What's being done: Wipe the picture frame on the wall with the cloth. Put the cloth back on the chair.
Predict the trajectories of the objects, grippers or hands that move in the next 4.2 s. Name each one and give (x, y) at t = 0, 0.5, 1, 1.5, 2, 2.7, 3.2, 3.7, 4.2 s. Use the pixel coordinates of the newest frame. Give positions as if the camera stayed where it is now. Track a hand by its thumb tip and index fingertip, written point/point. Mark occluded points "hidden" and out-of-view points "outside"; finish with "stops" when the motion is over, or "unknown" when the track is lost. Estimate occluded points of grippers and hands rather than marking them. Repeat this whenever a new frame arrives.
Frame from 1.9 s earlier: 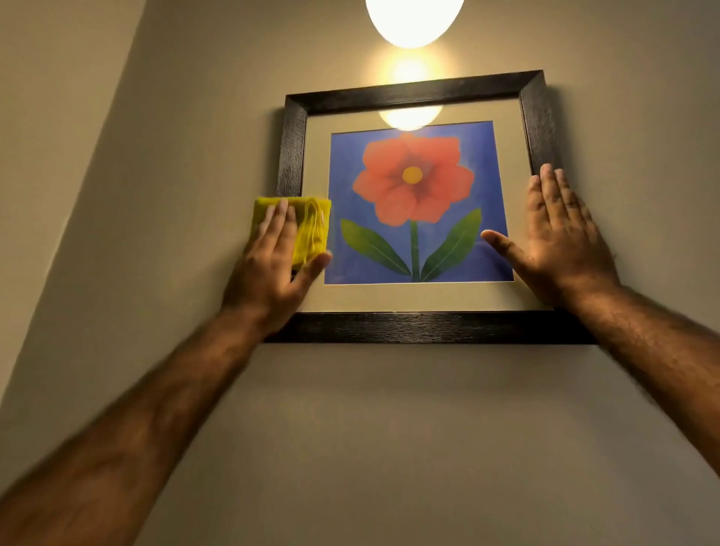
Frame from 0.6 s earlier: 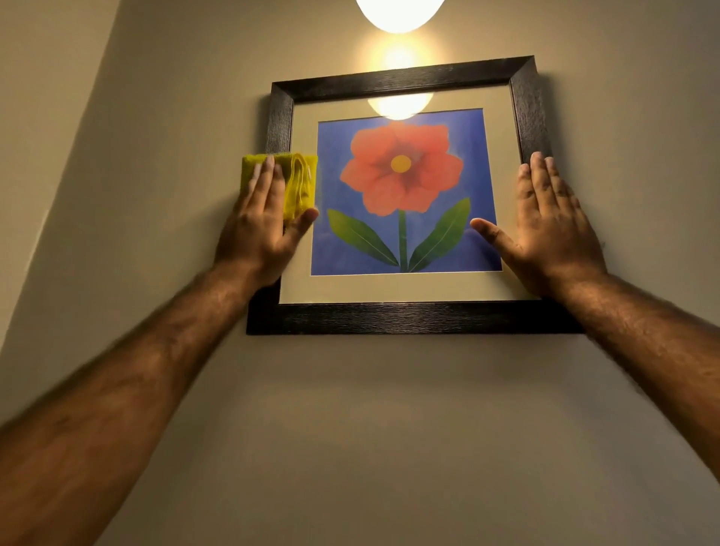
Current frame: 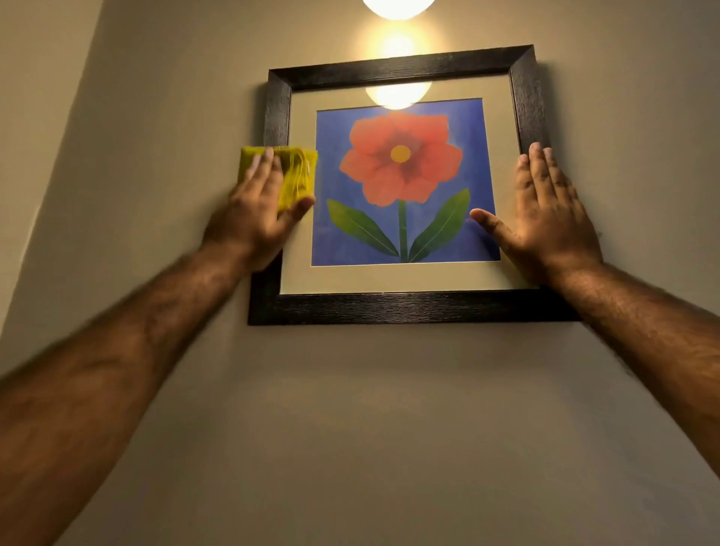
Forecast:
folded yellow cloth: (281, 178) (278, 209) (281, 165) (274, 206) (274, 228) (270, 229) (188, 261) outside hidden
left hand: (307, 196)/(272, 161) (302, 239)/(270, 199) (308, 179)/(271, 148) (304, 230)/(268, 190) (262, 216)/(259, 190) (257, 217)/(243, 200) (158, 254)/(154, 242) outside unknown
right hand: (479, 210)/(532, 154) (477, 210)/(532, 155) (478, 210)/(533, 154) (476, 211)/(532, 155) (478, 212)/(533, 157) (464, 205)/(518, 149) (182, 282)/(218, 268) outside unknown

